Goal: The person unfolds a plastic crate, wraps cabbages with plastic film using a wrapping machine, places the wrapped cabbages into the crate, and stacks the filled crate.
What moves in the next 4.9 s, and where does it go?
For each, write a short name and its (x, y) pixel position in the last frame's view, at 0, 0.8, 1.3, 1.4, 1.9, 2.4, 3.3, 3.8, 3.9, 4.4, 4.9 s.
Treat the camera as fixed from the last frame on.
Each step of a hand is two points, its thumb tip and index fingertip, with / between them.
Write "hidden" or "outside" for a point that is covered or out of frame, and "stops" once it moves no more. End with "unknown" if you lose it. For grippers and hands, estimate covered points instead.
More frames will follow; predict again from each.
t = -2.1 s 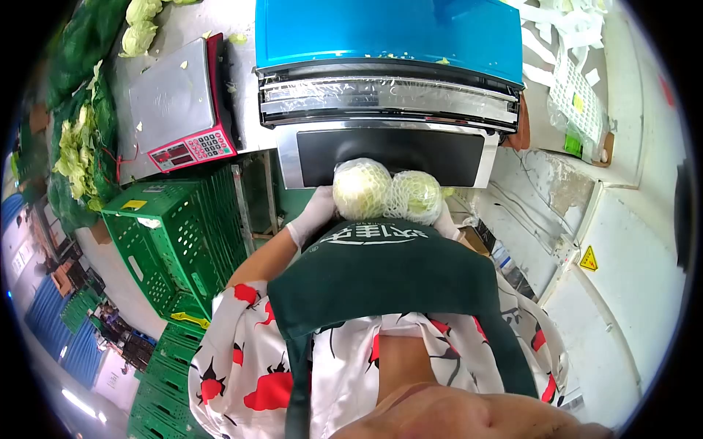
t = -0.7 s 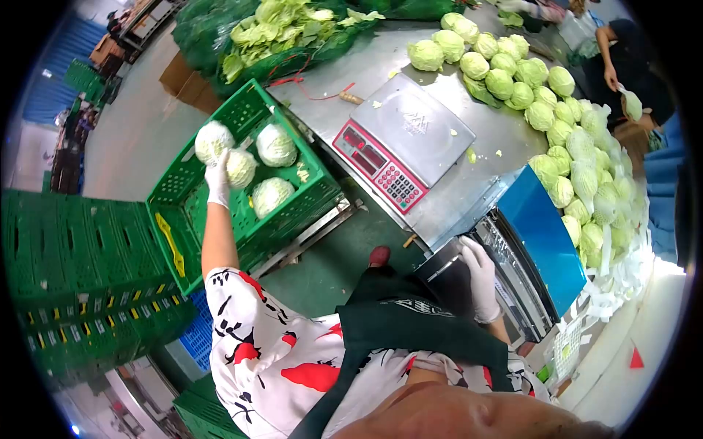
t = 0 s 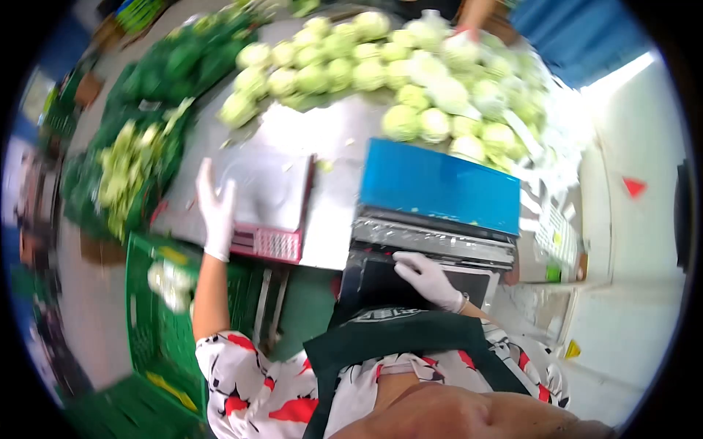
small pale cabbage in foam net: (448, 93) (454, 93) (455, 90) (396, 99) (264, 173) (268, 152) stops
cabbage in white foam net: hidden (475, 70) (475, 70) (475, 70) (457, 70) (469, 60) (468, 195) (468, 195) (468, 195) (464, 200) (432, 292)
left hand: (231, 181)/(208, 160) (456, 84)/(441, 96) (421, 82)/(431, 90) (376, 82)/(383, 84) (251, 162)/(238, 161) (276, 178)/(245, 166) (403, 219)/(388, 186) (390, 249)/(399, 247) (413, 249)/(410, 223) (455, 219)/(447, 178) (423, 287)/(417, 298)
right hand: (399, 269)/(399, 256) (456, 91)/(464, 87) (459, 126)/(461, 105) (468, 113)/(472, 95) (445, 78)/(464, 57) (459, 66)/(468, 49) (509, 236)/(531, 226) (510, 275)/(505, 272) (534, 290)/(531, 286) (473, 218)/(476, 185) (450, 286)/(436, 292)

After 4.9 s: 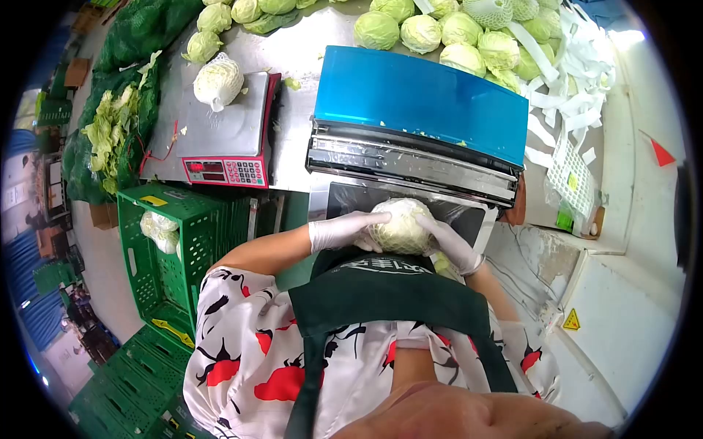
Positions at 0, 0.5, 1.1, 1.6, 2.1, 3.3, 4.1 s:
small pale cabbage in foam net: (218, 83) (218, 83) (218, 83) (218, 83) (214, 85) (447, 106) (442, 106)
cabbage in white foam net: (401, 225) (399, 231) (392, 259) (212, 245) hidden (180, 309) (180, 309)
left hand: (389, 217)/(388, 229) (343, 211)/(352, 196) (365, 207)/(366, 196) (191, 253)/(186, 234) (154, 267)/(148, 272) (357, 146)/(337, 106) (426, 129)/(435, 54)
right hand: (422, 219)/(410, 224) (459, 241)/(452, 244) (367, 250)/(352, 249) (257, 86)/(268, 71) (188, 90)/(196, 75) (483, 168)/(495, 164) (464, 141)/(490, 84)

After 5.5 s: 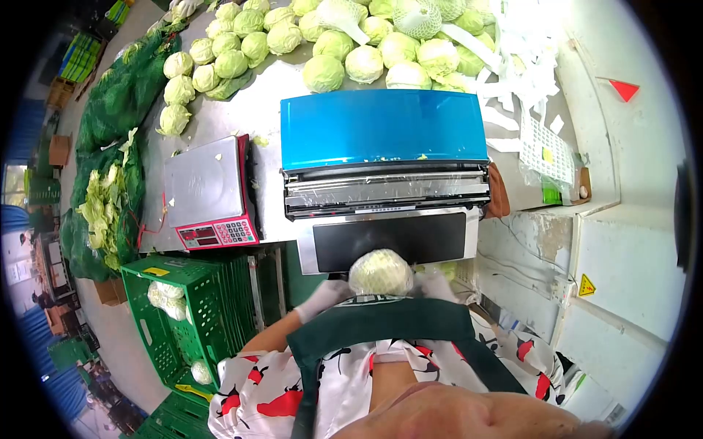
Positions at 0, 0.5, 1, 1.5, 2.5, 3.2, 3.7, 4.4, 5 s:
small pale cabbage in foam net: (380, 275) (363, 282) (166, 310) (187, 336) stops
cabbage in long-tailed foam net: (338, 13) (338, 13) (338, 13) (333, 10) (339, 1) (378, 127) (199, 191) (186, 179) (359, 131)
left hand: (351, 292)/(353, 287) (350, 234)/(356, 216) (139, 320)/(142, 298) (139, 314)/(138, 314) (193, 194)/(199, 186) (375, 123)/(363, 110) (188, 183)/(183, 188) (174, 197)/(182, 203) (358, 134)/(329, 118)
right hand: (417, 279)/(416, 283) (353, 266)/(344, 261) (333, 31)/(367, 5) (329, 6)/outside outside/(341, 2) (397, 122)/(394, 106) (242, 172)/(249, 157) (179, 153)/(189, 150) (367, 127)/(380, 104)

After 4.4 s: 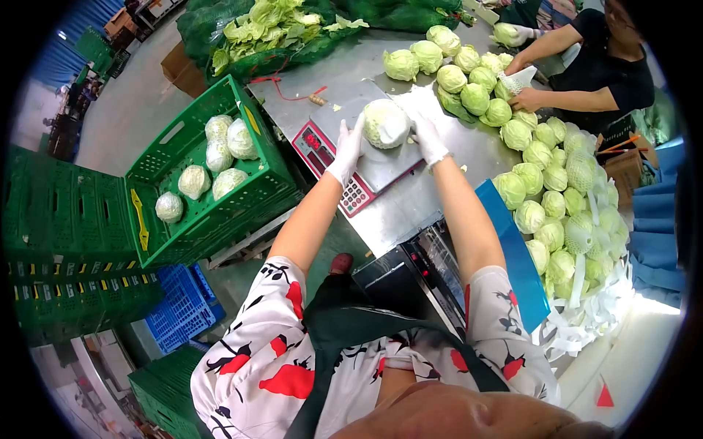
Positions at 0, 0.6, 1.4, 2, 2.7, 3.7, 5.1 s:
cabbage in long-tailed foam net: (384, 123) (510, 270) (516, 280) (507, 272) (419, 333) (400, 351) hidden
left hand: (362, 117)/(349, 122) (508, 270)/(502, 235) (433, 277)/(435, 278) (491, 285)/(513, 251) (408, 322)/(405, 323) (445, 329)/(453, 316) (554, 198)/(541, 196)
right hand: (411, 107)/(409, 111) (514, 272)/(527, 267) (490, 359)/(488, 354) (500, 296)/(527, 274) (432, 361)/(423, 350) (403, 328)/(405, 315) (572, 187)/(561, 187)

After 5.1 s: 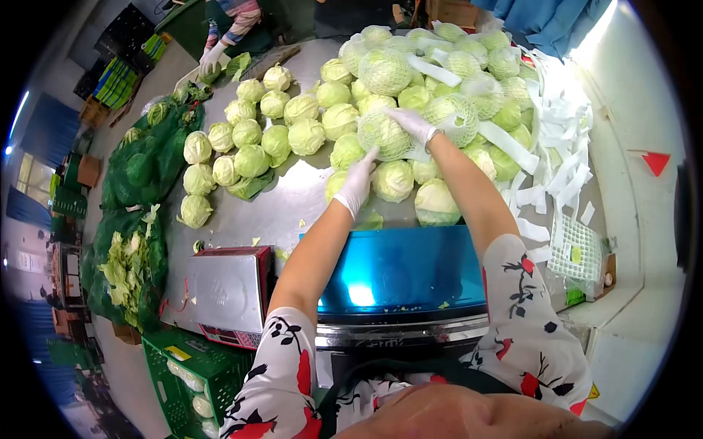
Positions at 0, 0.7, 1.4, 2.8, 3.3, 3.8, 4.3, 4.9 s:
cabbage in white foam net: (386, 133) (417, 288) (420, 303) (398, 391) (397, 392) (383, 426) (199, 408) hidden
left hand: (376, 147)/(374, 153) (406, 302)/(388, 259) (319, 396)/(328, 391) (366, 413)/(371, 391) (365, 400)/(369, 399) (367, 402)/(357, 375) (207, 400)/(194, 387) (268, 268)/(284, 255)
right hand: (382, 108)/(382, 117) (440, 295)/(445, 267) (476, 394)/(472, 389) (433, 406)/(426, 394) (430, 395)/(426, 400) (386, 394)/(378, 389) (366, 370)/(360, 359) (482, 177)/(474, 175)

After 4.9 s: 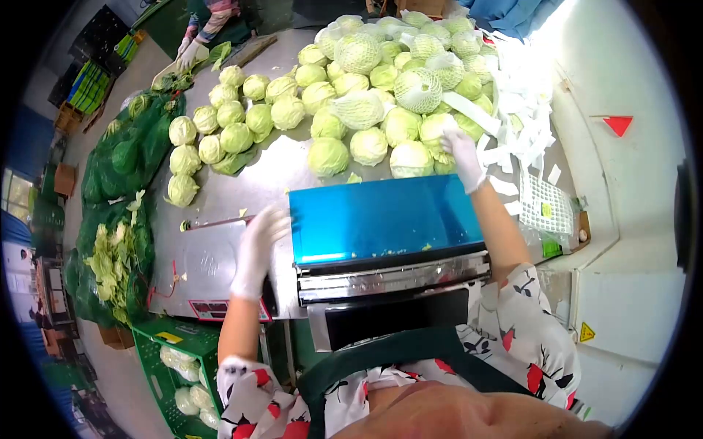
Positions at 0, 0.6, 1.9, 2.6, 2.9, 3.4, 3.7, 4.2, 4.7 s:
small pale cabbage in foam net: (360, 109) (347, 113) (198, 253) stops
large green cabbage in foam net: (418, 90) (418, 90) (404, 167) (404, 206) (404, 206) (402, 197) (409, 273) (394, 343) (396, 346)
left hand: (262, 217)/(275, 207) (343, 100)/(352, 106) (351, 214)/(323, 181) (331, 290)/(309, 267) (330, 329)/(337, 324) (398, 233)/(374, 169) (403, 298)/(396, 260) (372, 339)/(386, 338) (341, 345)/(349, 338)
right hand: (447, 131)/(440, 131) (357, 108)/(359, 99) (419, 175)/(416, 160) (452, 269)/(474, 256) (484, 301)/(479, 295) (419, 231)/(423, 163) (440, 255)/(423, 241) (426, 326)/(415, 337) (452, 331)/(451, 340)

